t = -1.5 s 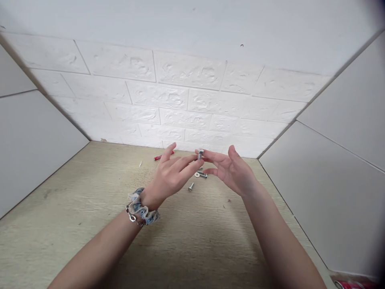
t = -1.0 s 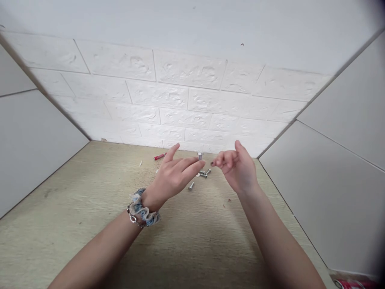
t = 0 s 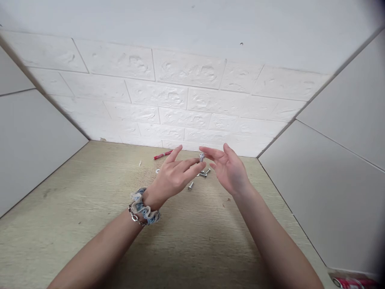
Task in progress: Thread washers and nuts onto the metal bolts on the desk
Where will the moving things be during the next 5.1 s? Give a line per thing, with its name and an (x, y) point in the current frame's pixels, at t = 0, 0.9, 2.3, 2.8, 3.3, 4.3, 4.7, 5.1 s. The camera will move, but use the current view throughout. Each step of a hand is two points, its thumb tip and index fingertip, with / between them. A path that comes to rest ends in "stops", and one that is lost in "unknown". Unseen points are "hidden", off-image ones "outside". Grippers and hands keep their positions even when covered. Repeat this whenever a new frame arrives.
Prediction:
silver hex bolt: (202, 158) (202, 158) (197, 162) (196, 161) (191, 156) (204, 163) hidden hidden
silver hex nut: (202, 157) (202, 160) (197, 165) (196, 164) (191, 159) hidden hidden hidden
left hand: (194, 168)/(205, 165) (194, 167)/(205, 165) (200, 168)/(198, 158) (199, 167)/(197, 157) (194, 161)/(192, 152) (199, 169)/(204, 156) (186, 167)/(183, 173) (172, 156)/(171, 161)
right hand: (225, 143)/(208, 153) (225, 144)/(221, 161) (222, 144)/(216, 161) (222, 144)/(212, 162) (225, 144)/(216, 166) (202, 166)/(206, 175) (224, 178)/(221, 179) (224, 171)/(221, 171)

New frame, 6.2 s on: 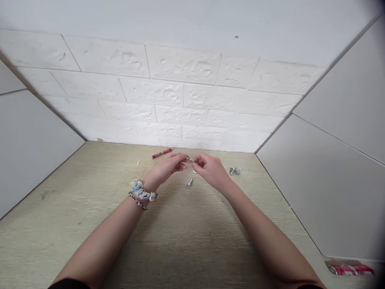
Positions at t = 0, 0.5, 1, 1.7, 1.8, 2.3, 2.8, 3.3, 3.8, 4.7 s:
silver hex bolt: (192, 161) (196, 160) (197, 159) (200, 154) (201, 154) (194, 155) (197, 155) (197, 156) (200, 165) (201, 161)
silver hex nut: (188, 158) (192, 157) (193, 155) (194, 153) (194, 153) (191, 154) (194, 152) (194, 152) hidden hidden
left hand: (188, 155)/(189, 160) (193, 157)/(194, 160) (194, 155)/(196, 157) (196, 162)/(197, 149) (196, 162)/(197, 150) (194, 161)/(193, 153) (194, 161)/(193, 152) (195, 162)/(194, 152) (197, 168)/(199, 158) (197, 167)/(206, 152)
right hand: (193, 165)/(194, 166) (194, 162)/(194, 165) (194, 162)/(188, 152) (193, 157)/(193, 151) (193, 157)/(193, 152) (194, 156)/(193, 154) (196, 155)/(197, 154) (196, 156)/(194, 152) (194, 156)/(193, 159) (200, 156)/(194, 157)

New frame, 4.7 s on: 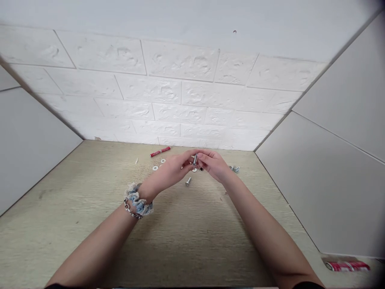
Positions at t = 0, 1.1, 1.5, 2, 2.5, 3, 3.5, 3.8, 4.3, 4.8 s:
silver hex bolt: (196, 160) (196, 161) (196, 161) (193, 151) stops
left hand: (194, 165)/(204, 151) (193, 164)/(201, 150) (195, 165)/(201, 152) (194, 154)/(192, 150) (192, 152)/(193, 153) (190, 151)/(194, 153) (189, 151)/(193, 154) stops
right hand: (197, 154)/(192, 155) (197, 155)/(196, 161) (196, 155)/(192, 157) (196, 152)/(195, 151) (193, 157)/(194, 158) (199, 155)/(207, 164) (200, 153)/(208, 170) (198, 155)/(194, 147) (202, 151)/(199, 156) (208, 144)/(198, 151)

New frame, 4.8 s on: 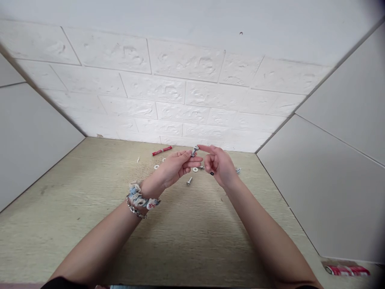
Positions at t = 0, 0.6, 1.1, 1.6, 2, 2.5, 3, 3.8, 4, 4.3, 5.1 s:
silver hex bolt: (194, 152) (195, 152) (196, 153) (196, 158) (196, 159) (195, 160) stops
silver hex nut: (196, 148) (197, 148) (198, 150) (196, 154) (196, 156) (195, 156) stops
left hand: (191, 151)/(197, 156) (192, 151)/(197, 156) (195, 153)/(202, 154) (193, 163)/(195, 153) stops
right hand: (211, 145)/(200, 151) (214, 144)/(213, 161) (195, 155)/(192, 156) (192, 158)/(190, 161) (193, 159)/(189, 159) (202, 149)/(197, 152) (196, 159)/(193, 158) (198, 155)/(191, 158) (196, 159)/(193, 158) (198, 154)/(192, 157) (202, 153)/(188, 155)

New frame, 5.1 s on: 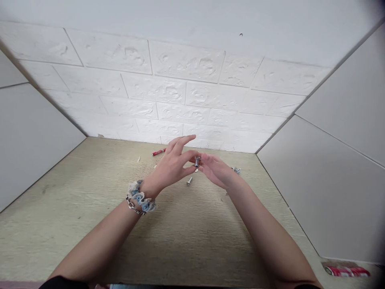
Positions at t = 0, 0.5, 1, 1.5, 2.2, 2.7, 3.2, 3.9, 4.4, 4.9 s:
silver hex bolt: (197, 162) (193, 158) (194, 158) (193, 158) (194, 159) (190, 152) (191, 152) (195, 158) (195, 160) (198, 163)
left hand: (195, 163)/(197, 157) (192, 161)/(193, 153) (192, 161)/(193, 153) (191, 161)/(193, 154) (192, 162)/(193, 155) (191, 157)/(189, 148) (192, 158)/(190, 148) (194, 162)/(195, 155) (194, 163)/(195, 156) (194, 164)/(198, 160)
right hand: (202, 153)/(188, 155) (210, 142)/(197, 151) (209, 142)/(196, 153) (209, 143)/(194, 153) (208, 142)/(195, 160) (203, 158)/(193, 149) (201, 170)/(193, 156) (204, 159)/(218, 163) (202, 155)/(220, 162) (191, 165)/(213, 169)

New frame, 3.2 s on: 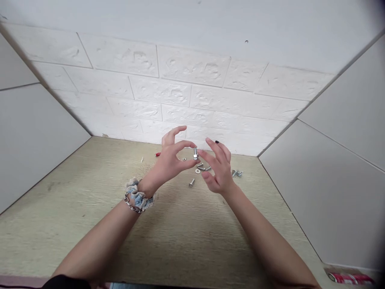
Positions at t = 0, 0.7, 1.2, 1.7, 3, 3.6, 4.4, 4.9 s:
silver hex bolt: (196, 153) (199, 160) (199, 161) (201, 164) stops
silver hex nut: (196, 157) (199, 163) (199, 164) hidden (198, 165) stops
left hand: (197, 159)/(195, 149) (198, 163)/(199, 157) (198, 165)/(199, 158) (198, 166)/(202, 161) (198, 166)/(198, 160) (198, 169)/(199, 161) (202, 172)/(204, 166) (199, 168)/(200, 162)
right hand: (205, 171)/(197, 157) (207, 160)/(222, 165) (206, 157)/(223, 164) (195, 166)/(217, 170) (200, 159)/(212, 169) (218, 153)/(223, 163) (201, 167)/(213, 172) (210, 164)/(217, 170)

